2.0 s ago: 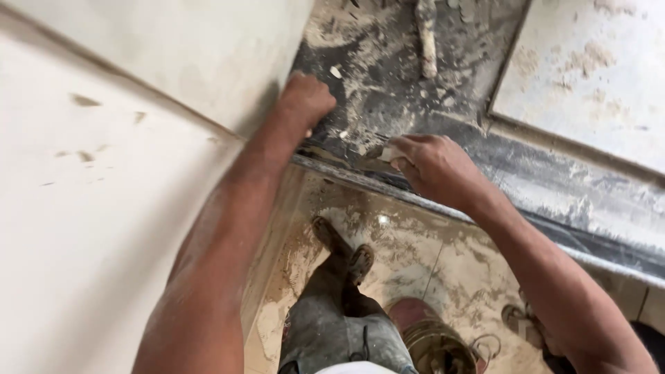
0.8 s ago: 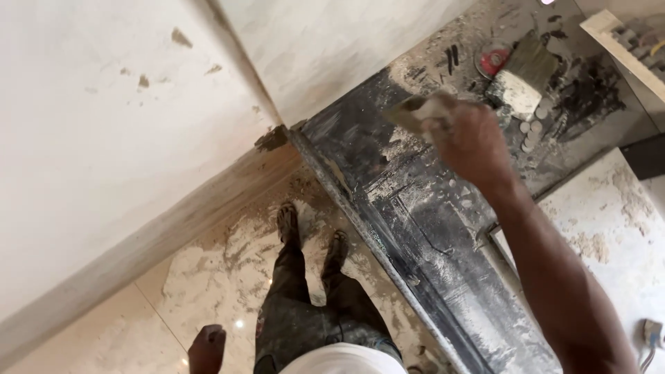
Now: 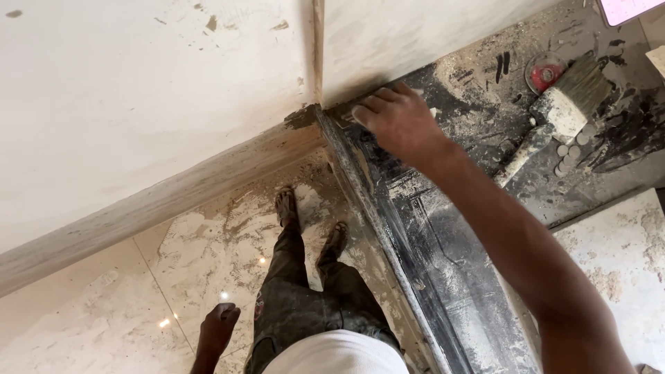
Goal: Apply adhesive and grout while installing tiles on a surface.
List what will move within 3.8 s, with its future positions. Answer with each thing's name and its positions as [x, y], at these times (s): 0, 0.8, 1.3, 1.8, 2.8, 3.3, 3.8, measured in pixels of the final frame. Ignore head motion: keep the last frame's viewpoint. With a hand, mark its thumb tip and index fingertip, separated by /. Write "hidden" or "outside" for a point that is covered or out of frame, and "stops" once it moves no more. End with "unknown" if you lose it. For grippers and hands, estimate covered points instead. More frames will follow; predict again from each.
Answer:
flat metal putty scraper: [376, 105] [370, 103] [419, 179] [355, 85] [372, 121] [347, 91] [361, 128]
left hand: [238, 308]/[232, 305] [242, 295]/[235, 292] [244, 282]/[239, 280] [243, 293]/[237, 292] [245, 288]/[240, 286] [244, 294]/[240, 294] [247, 284]/[241, 282]
right hand: [379, 119]/[360, 111] [379, 111]/[359, 109] [429, 194]/[402, 184] [380, 88]/[357, 76] [392, 117]/[373, 106] [371, 95]/[341, 71] [374, 129]/[346, 112]

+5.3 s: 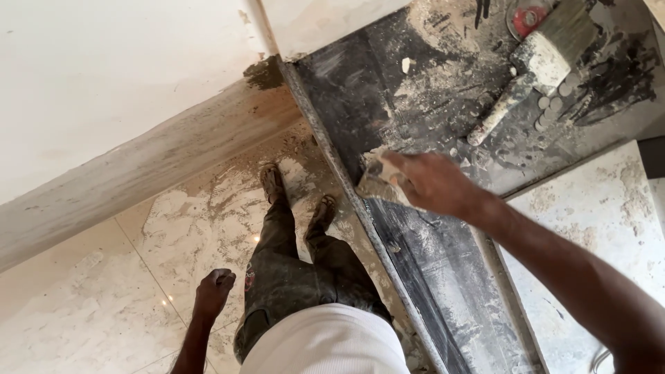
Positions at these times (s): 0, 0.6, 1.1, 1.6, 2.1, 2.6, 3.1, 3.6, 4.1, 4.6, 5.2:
flat metal putty scraper: [386, 179] [449, 227] [445, 235] [422, 249] [426, 232] [424, 239] [433, 253] [426, 231] [436, 287] [410, 290] [429, 283]
left hand: [233, 275]/[229, 272] [230, 278]/[225, 275] [217, 254]/[213, 246] [241, 203]/[240, 197] [239, 192]/[238, 188] [229, 204]/[228, 202] [237, 195]/[238, 192] [226, 229]/[224, 224] [239, 279]/[236, 276] [248, 287]/[245, 283] [249, 266]/[248, 261]
right hand: [399, 179]/[382, 153] [464, 222]/[459, 197] [454, 233]/[431, 217] [400, 262]/[407, 243] [435, 250]/[435, 235] [431, 254]/[427, 242] [435, 264]/[429, 246] [437, 240]/[423, 232] [445, 308]/[436, 294] [404, 309]/[408, 287] [435, 300]/[436, 282]

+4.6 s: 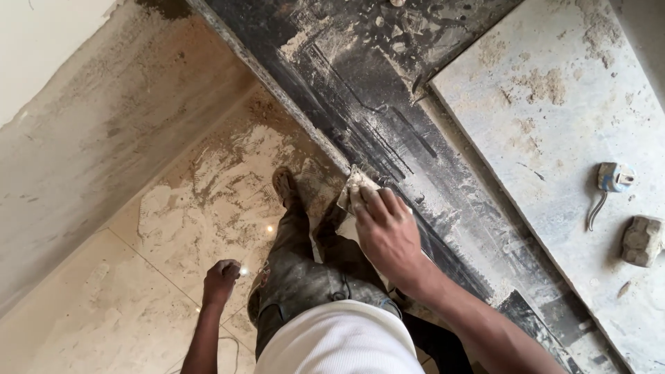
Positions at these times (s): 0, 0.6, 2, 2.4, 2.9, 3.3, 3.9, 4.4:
flat metal putty scraper: [361, 192] [383, 182] [348, 105] [401, 162] [379, 118] [331, 85] [391, 175] [414, 218]
left hand: [238, 266]/[236, 265] [232, 246]/[231, 243] [223, 265]/[224, 262] [235, 257]/[233, 256] [262, 260]/[259, 258] [253, 275]/[250, 275] [262, 255]/[258, 252] [273, 289]/[269, 287]
right hand: [361, 214]/[358, 190] [393, 195]/[392, 179] [343, 115]/[333, 119] [393, 188]/[384, 182] [382, 110]/[373, 108] [324, 75]/[310, 64] [396, 160]/[373, 160] [422, 227]/[414, 212]

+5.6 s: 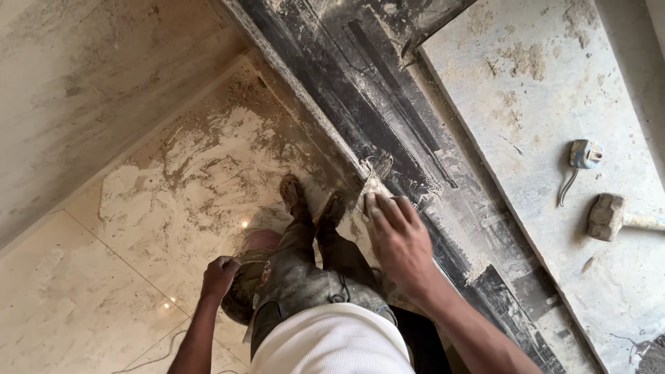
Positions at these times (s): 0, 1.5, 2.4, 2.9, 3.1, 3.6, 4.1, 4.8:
flat metal putty scraper: [375, 193] [411, 219] [419, 199] [413, 187] [427, 217] [442, 217] [442, 242] [464, 253]
left hand: [237, 262]/[234, 260] [254, 270]/[251, 268] [252, 264]/[248, 261] [252, 268]/[249, 267] [256, 265]/[252, 266] [258, 263]/[254, 262] [260, 262]/[256, 261] [259, 231]/[255, 228]
right hand: [371, 222]/[370, 197] [415, 238]/[408, 216] [422, 182]/[419, 174] [408, 162]/[413, 152] [427, 192]/[424, 184] [458, 214]/[449, 185] [451, 238]/[454, 219] [459, 266]/[470, 255]

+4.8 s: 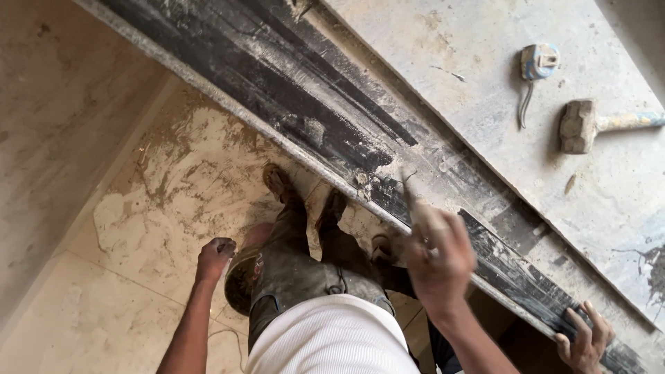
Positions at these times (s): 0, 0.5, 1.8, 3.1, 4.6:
flat metal putty scraper: [416, 208] [361, 215] [369, 193] [355, 174] [395, 222]
left hand: [233, 243]/[230, 242] [222, 231]/[220, 229] [221, 243]/[217, 241] [225, 258]/[222, 255] [250, 267]/[248, 266]
right hand: [415, 224]/[421, 209] [367, 250]/[357, 225] [392, 201]/[381, 189] [376, 180]/[357, 175] [411, 230]/[401, 219]

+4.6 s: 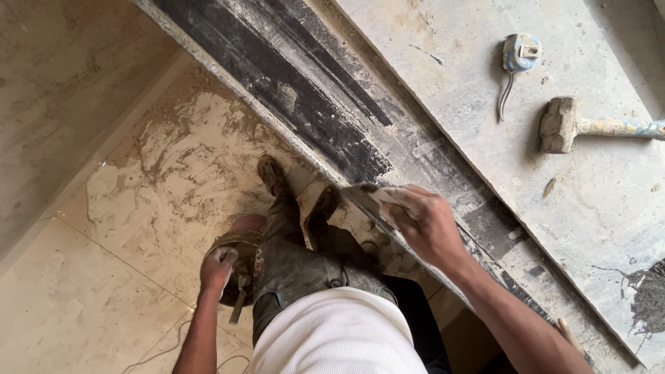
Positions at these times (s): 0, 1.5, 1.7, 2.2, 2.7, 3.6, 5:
flat metal putty scraper: [374, 199] [392, 179] [411, 199] [380, 230] [383, 215] [368, 170] [394, 237]
left hand: [235, 250]/[233, 249] [236, 258]/[234, 257] [236, 254]/[234, 252] [232, 247]/[231, 245] [232, 221]/[230, 218] [219, 218]/[219, 215] [234, 232]/[232, 231]
right hand: [390, 208]/[381, 196] [394, 210]/[368, 195] [416, 230]/[392, 218] [385, 255]/[381, 233] [396, 229]/[392, 216] [366, 197]/[351, 182] [405, 246]/[402, 225]

